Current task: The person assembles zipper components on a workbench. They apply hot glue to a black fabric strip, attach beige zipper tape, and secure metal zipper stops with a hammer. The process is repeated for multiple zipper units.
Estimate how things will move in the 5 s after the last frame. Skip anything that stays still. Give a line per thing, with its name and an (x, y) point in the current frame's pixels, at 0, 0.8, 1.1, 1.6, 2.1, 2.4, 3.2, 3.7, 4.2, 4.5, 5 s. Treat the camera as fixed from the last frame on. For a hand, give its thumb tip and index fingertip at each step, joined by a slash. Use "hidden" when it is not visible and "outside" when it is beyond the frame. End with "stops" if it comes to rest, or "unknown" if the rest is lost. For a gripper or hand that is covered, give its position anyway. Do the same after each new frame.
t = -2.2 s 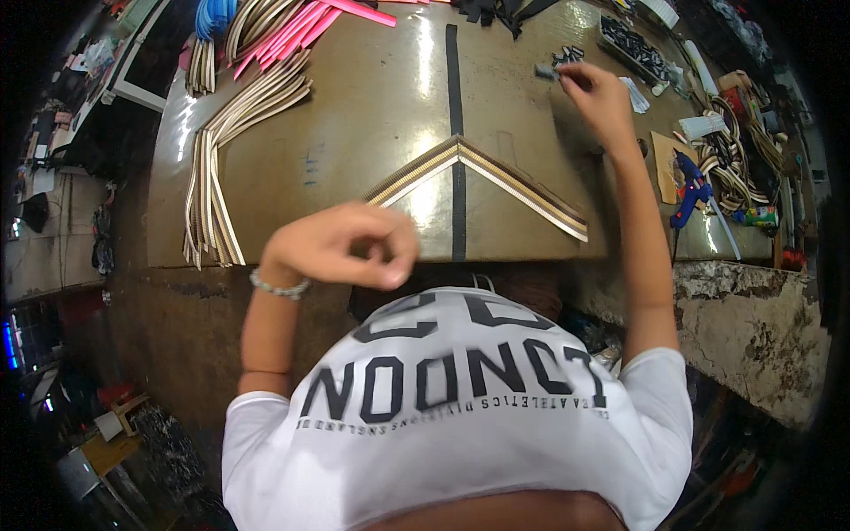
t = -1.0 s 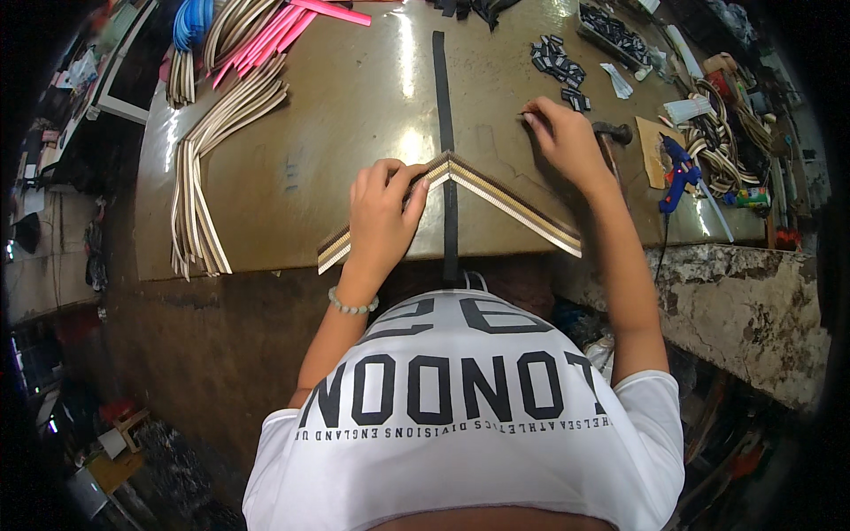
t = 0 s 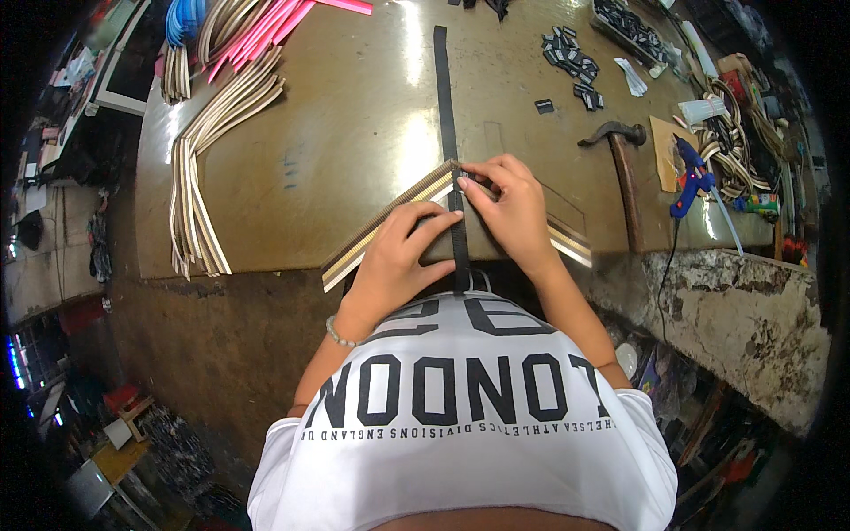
V-shaped beige and brown striped strap: (452, 173) (442, 179) (447, 179) (449, 185) (444, 182) (437, 181) (439, 151) (467, 177) (457, 161) (470, 166) (464, 165)
black fabric strip: (450, 154) (448, 154) (445, 146) (440, 129) (448, 130) (448, 130) (463, 105) (497, 114) (467, 185) (475, 200) (472, 199)
claw hammer with wooden handle: (624, 173) (624, 173) (624, 173) (620, 162) (502, 190) (489, 205) (640, 182) stops
left hand: (446, 266)/(459, 218) (450, 191)/(435, 176) (451, 190)/(434, 170) (441, 186)/(439, 167) (386, 185)/(397, 160) (406, 191)/(412, 168) (466, 194)/(470, 207) (445, 171)/(437, 166) (449, 163)/(448, 150) (450, 170)/(462, 151) (446, 170)/(450, 155)
right hand: (465, 183)/(467, 169) (468, 185)/(458, 155) (446, 140)/(444, 135) (597, 157)/(628, 140) (505, 217)/(524, 208) (497, 229)/(523, 231) (431, 142)/(440, 158) (469, 126)/(469, 77) (471, 171)/(465, 154) (486, 203)/(475, 185) (695, 199)/(709, 204)

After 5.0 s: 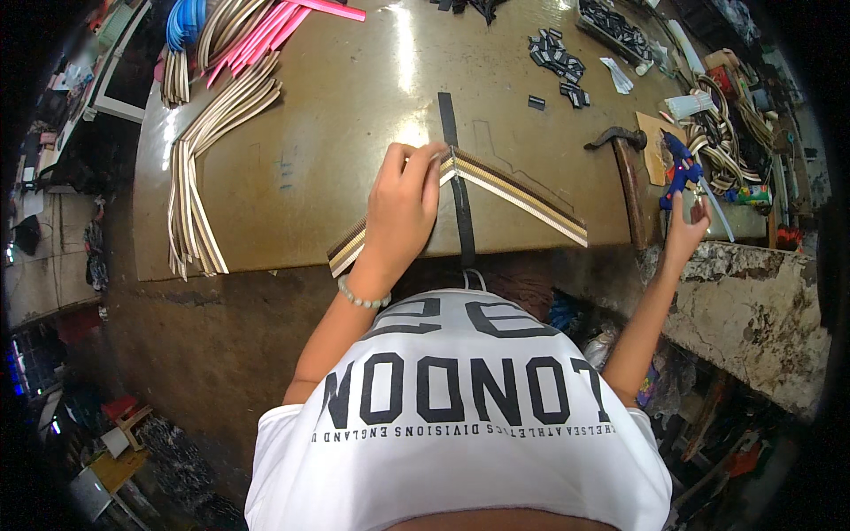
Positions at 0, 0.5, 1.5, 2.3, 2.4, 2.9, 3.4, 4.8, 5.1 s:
blue hot glue gun: (683, 169) (549, 130) (530, 194) (692, 186) stops
black and white label strip: hidden hidden hidden (628, 95) (629, 95) (515, 130) (448, 176) (398, 198) (403, 202)
small white printed tag: hidden hidden hidden hidden hidden hidden (445, 199) (463, 193) (462, 196)
left hand: (438, 168)/(442, 153) (434, 182)/(441, 166) (433, 181)/(441, 167) (430, 180)/(436, 165) (430, 179)/(433, 164) (443, 172)/(447, 148) (432, 173)/(439, 164) (447, 203)/(444, 193) (453, 207)/(450, 196)
right hand: (685, 191)/(699, 196) (549, 148)/(563, 109) (530, 213)/(535, 172) (622, 76)/(625, 74) (622, 79)/(625, 76) (537, 146)/(520, 144) (469, 178)/(460, 171) (468, 192)/(455, 179) (473, 201)/(465, 191)

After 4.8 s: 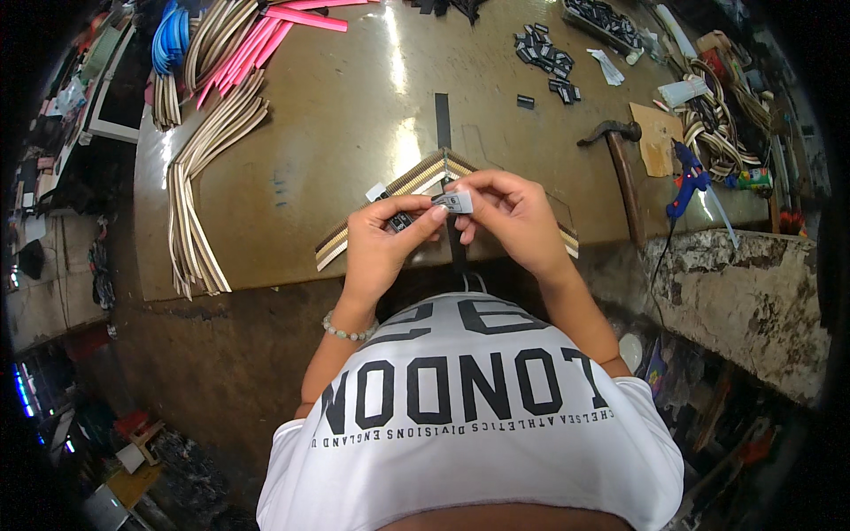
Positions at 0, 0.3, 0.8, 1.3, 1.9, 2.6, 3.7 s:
black fabric strip: (453, 228) (453, 228) (453, 228) (453, 228) (453, 228) (449, 157) (440, 106)
black and white label strip: (390, 210) (395, 214) (391, 213) (386, 166) (389, 162) (398, 161) (404, 156)
small white printed tag: (454, 202) (454, 204) (454, 212) (445, 174) (441, 170) stops
left hand: (439, 212)/(436, 202) (445, 216)/(442, 204) (443, 219)/(442, 207) (433, 180)/(423, 182) (431, 177)/(423, 167) (434, 172)/(430, 163) (432, 167)/(436, 149)
right hand: (459, 201)/(445, 188) (464, 209)/(457, 199) (466, 211)/(458, 203) (451, 173)/(456, 174) (451, 164)/(468, 162) (451, 142)/(450, 136) (615, 167)/(631, 169)

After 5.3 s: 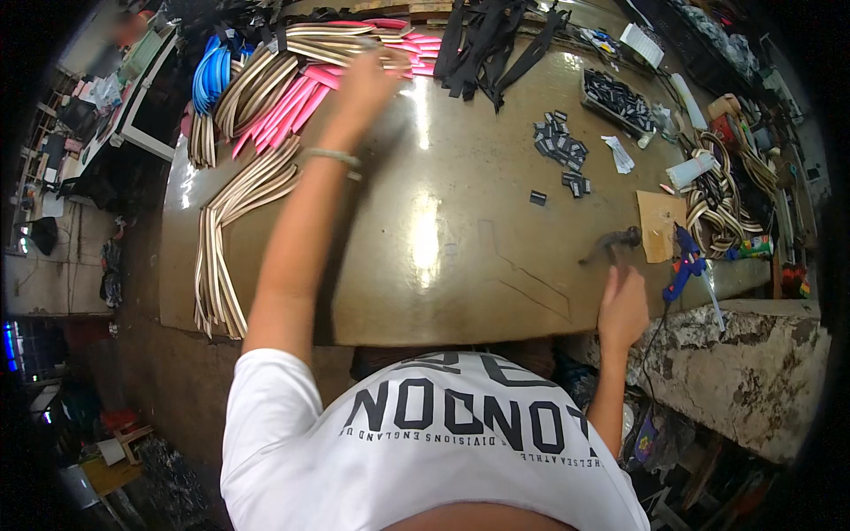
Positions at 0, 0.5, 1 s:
black and white label strip: (368, 48) (383, 128) (406, 246)
black fabric strip: hidden (505, 75) (492, 181)
left hand: (396, 51)/(384, 47) (479, 85)/(454, 101) (446, 275)/(440, 275)
right hand: (615, 271)/(630, 268) (610, 269)/(626, 266) (451, 247)/(435, 254)

